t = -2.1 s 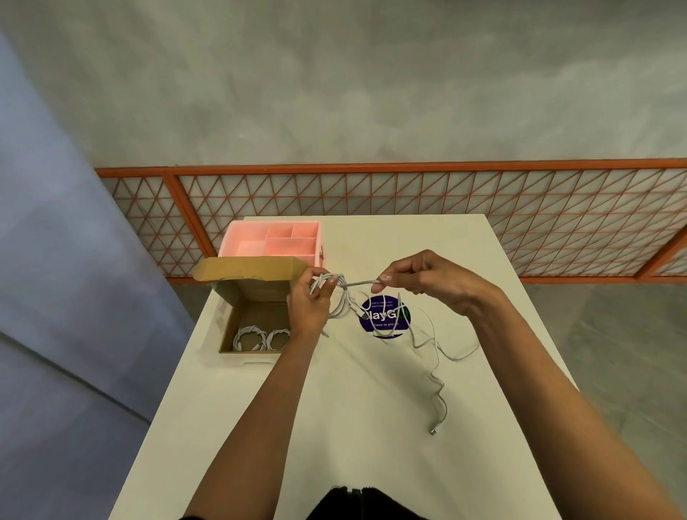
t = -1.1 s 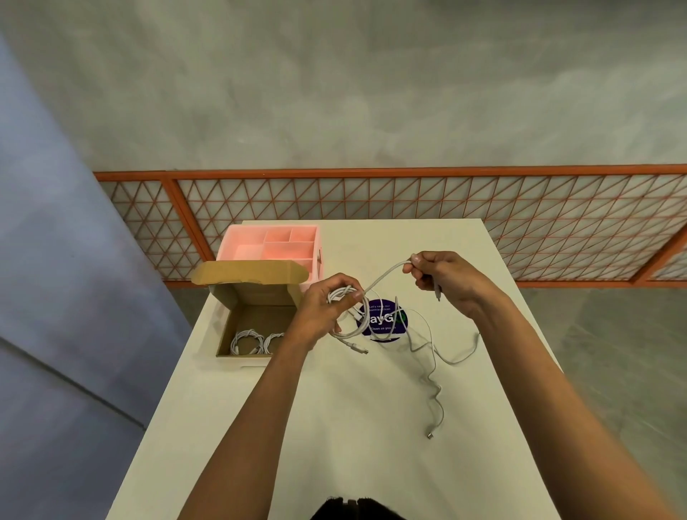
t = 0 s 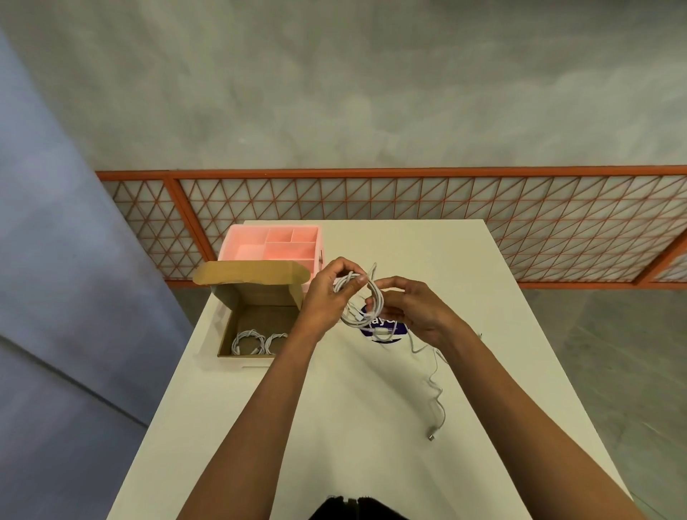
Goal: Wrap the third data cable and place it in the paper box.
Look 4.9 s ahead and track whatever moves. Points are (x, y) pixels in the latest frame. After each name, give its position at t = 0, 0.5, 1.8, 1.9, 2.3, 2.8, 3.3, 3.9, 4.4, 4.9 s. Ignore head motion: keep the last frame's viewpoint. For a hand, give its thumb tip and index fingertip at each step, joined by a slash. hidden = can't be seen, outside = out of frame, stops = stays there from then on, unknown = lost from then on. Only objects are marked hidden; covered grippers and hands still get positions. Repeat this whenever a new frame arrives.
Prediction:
light gray data cable: (359, 299) (364, 296) (364, 305) (363, 304) (369, 305) (371, 294) (377, 304) (374, 296) (374, 295) (365, 291)
left hand: (366, 278)/(364, 276) (363, 271)/(357, 274) (363, 287)/(369, 296) (369, 293)/(370, 296) (383, 303)/(372, 299) (389, 284)/(368, 285) (394, 294)/(384, 287) (389, 289)/(376, 286) (387, 282)/(369, 282) (372, 275)/(356, 274)
right hand: (369, 303)/(369, 290) (370, 313)/(367, 299) (406, 301)/(399, 306) (407, 302)/(402, 305) (410, 279)/(404, 284) (412, 275)/(403, 276) (409, 278)/(401, 280) (394, 293)/(392, 285) (373, 311)/(377, 296) (387, 307)/(386, 298)

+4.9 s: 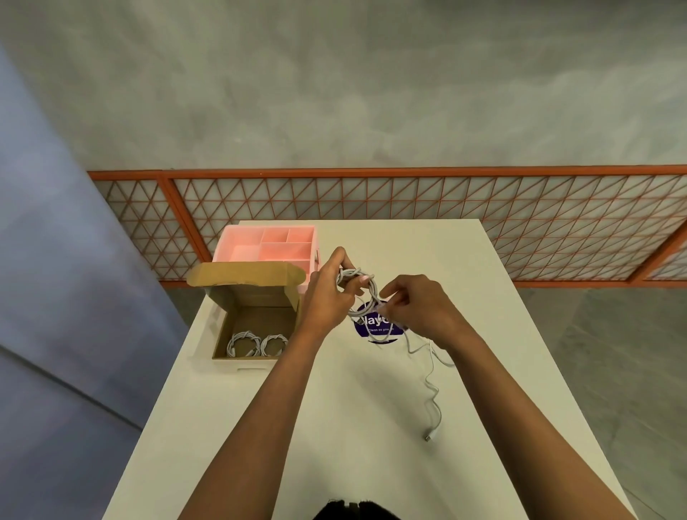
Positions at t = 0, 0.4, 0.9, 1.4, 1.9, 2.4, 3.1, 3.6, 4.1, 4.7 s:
light gray data cable: (361, 293) (357, 302) (360, 304) (361, 299) (367, 297) (375, 295) (368, 296) (364, 291) (354, 299) (343, 305)
left hand: (368, 276)/(352, 276) (368, 288)/(346, 289) (370, 288)/(348, 288) (376, 285)/(360, 283) (383, 286)/(366, 273) (379, 298)/(374, 308) (367, 295)/(367, 301) (356, 286)/(361, 290) (336, 285)/(352, 293) (330, 297)/(344, 302)
right hand: (383, 309)/(382, 299) (390, 326)/(378, 321) (398, 327)/(390, 323) (377, 316)/(378, 317) (380, 309)/(374, 313) (386, 311)/(384, 304) (376, 311)/(379, 301) (377, 298)/(373, 294) (364, 311)/(363, 304) (366, 304)/(357, 303)

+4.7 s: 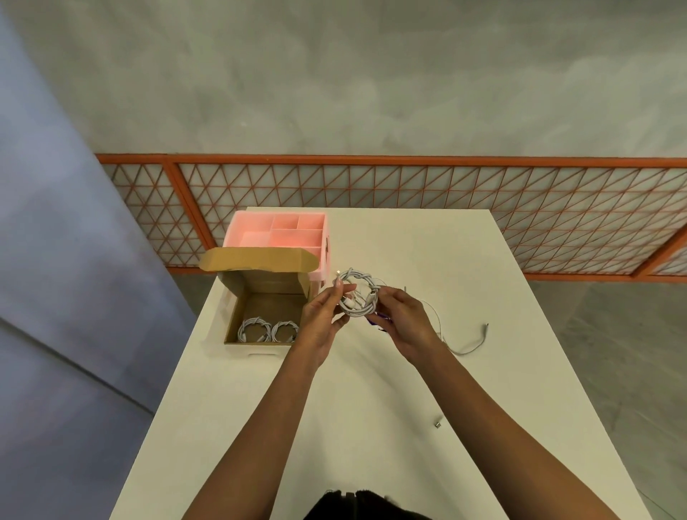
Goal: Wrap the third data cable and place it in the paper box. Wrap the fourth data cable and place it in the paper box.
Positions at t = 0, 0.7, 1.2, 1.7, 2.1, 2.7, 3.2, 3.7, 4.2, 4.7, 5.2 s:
light gray data cable: (357, 293) (281, 323) (267, 303) stops
white data cable: (437, 318) (437, 318) (437, 318) (437, 318) (437, 318) (437, 318) (442, 350) (440, 303) (439, 314) (431, 317) (454, 288)
left hand: (345, 284)/(359, 289) (262, 322)/(263, 318) (249, 310)/(252, 302) (256, 307)/(259, 304) (262, 307)/(262, 302) (356, 306)/(358, 302) (355, 289)/(356, 301) (357, 248)/(371, 258) (360, 241)/(380, 241) (382, 270)/(403, 277) (387, 272)/(390, 290)
right hand: (380, 292)/(371, 291) (296, 330)/(298, 325) (277, 309)/(273, 316) (283, 308)/(274, 314) (294, 320)/(287, 326) (393, 284)/(387, 287) (374, 277)/(375, 278) (385, 251)/(385, 260) (392, 259)/(387, 267) (388, 263)/(391, 270) (408, 236)/(411, 245)

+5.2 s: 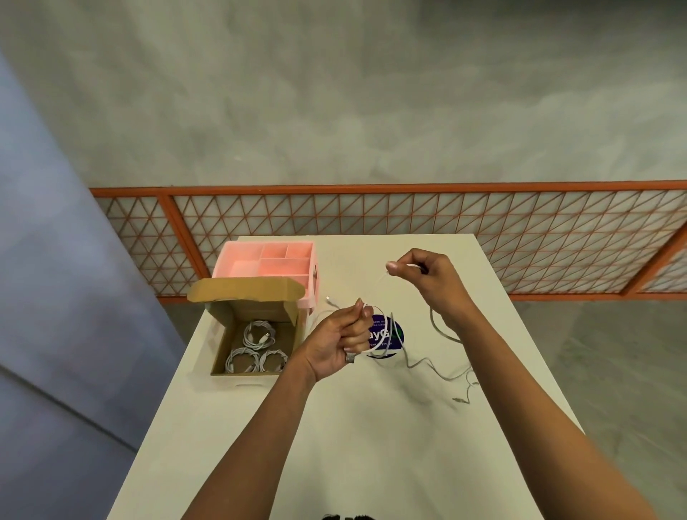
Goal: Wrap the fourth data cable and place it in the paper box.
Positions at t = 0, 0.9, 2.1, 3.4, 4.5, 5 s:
white data cable: (432, 313) (372, 331) (372, 302) (347, 316) (370, 320) (372, 319)
left hand: (368, 299)/(371, 317) (345, 280)/(358, 271) (351, 291)/(378, 288) (342, 284)/(348, 274) (362, 303)/(363, 317) (358, 298)/(349, 322)
right hand: (386, 264)/(391, 272) (372, 331)/(374, 352) (373, 295)/(368, 310) (359, 331)/(361, 354) (365, 311)/(372, 328) (372, 286)/(386, 311)

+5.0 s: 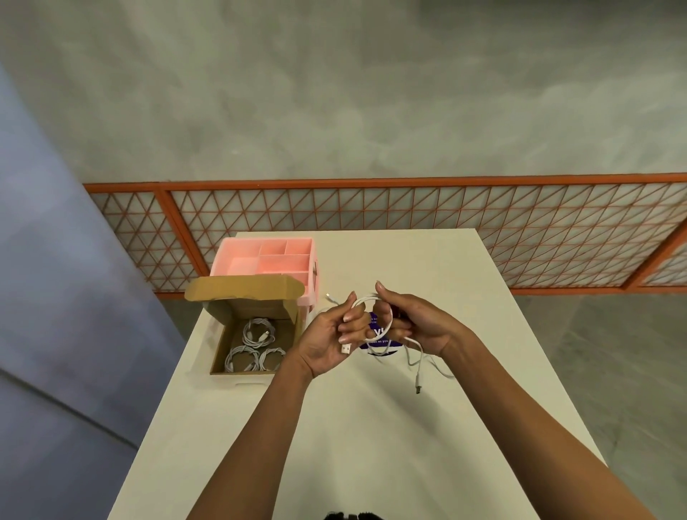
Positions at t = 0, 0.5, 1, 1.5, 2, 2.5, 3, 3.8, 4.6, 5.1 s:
white data cable: (372, 318) (370, 321) (376, 325) (362, 319) (379, 328) (374, 326) (368, 323) (353, 321) stops
left hand: (359, 297)/(349, 322) (356, 295)/(343, 320) (362, 304)/(352, 324) (347, 293)/(337, 314) (371, 300)/(356, 326) (363, 298)/(348, 323) (358, 298)/(343, 320) (340, 294)/(332, 316) (339, 295)/(338, 319) (341, 294)/(339, 318)
right hand: (373, 285)/(387, 310) (363, 299)/(371, 315) (368, 302)/(395, 313) (386, 321)/(378, 332) (387, 277)/(380, 289) (365, 306)/(359, 309) (368, 306)/(370, 313) (365, 315)/(377, 311) (375, 308)/(373, 319) (378, 317)/(380, 324)

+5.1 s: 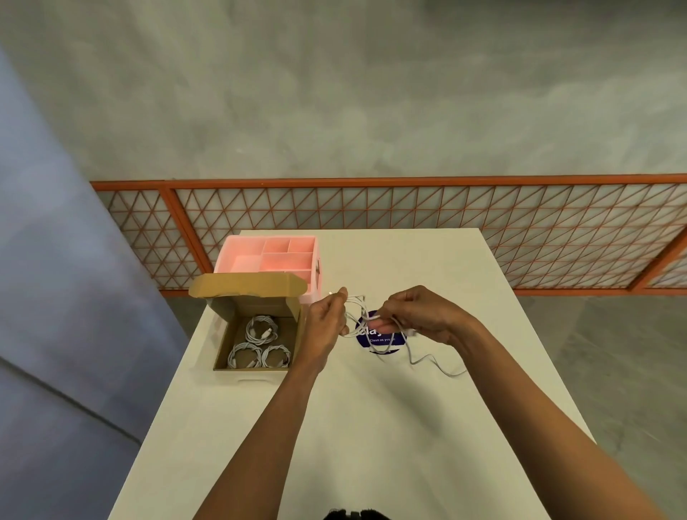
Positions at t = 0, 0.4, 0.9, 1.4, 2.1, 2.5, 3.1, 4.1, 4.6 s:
white data cable: (355, 321) (357, 321) (356, 325) (354, 325) (354, 325) (371, 327) (377, 333) (368, 329) (376, 330)
left hand: (344, 292)/(341, 315) (347, 293)/(345, 321) (348, 292)/(344, 323) (344, 292)/(344, 322) (340, 294)/(333, 323) (356, 301)/(349, 327) (385, 320)/(381, 331) (367, 304)/(372, 321) (379, 306)/(379, 325)
right hand: (381, 314)/(382, 321) (374, 319)/(369, 328) (366, 317)/(360, 316) (364, 318)/(356, 315) (376, 303)/(366, 319) (401, 277)/(398, 285) (394, 274)/(389, 287) (386, 318)/(392, 323) (393, 291)/(409, 295)

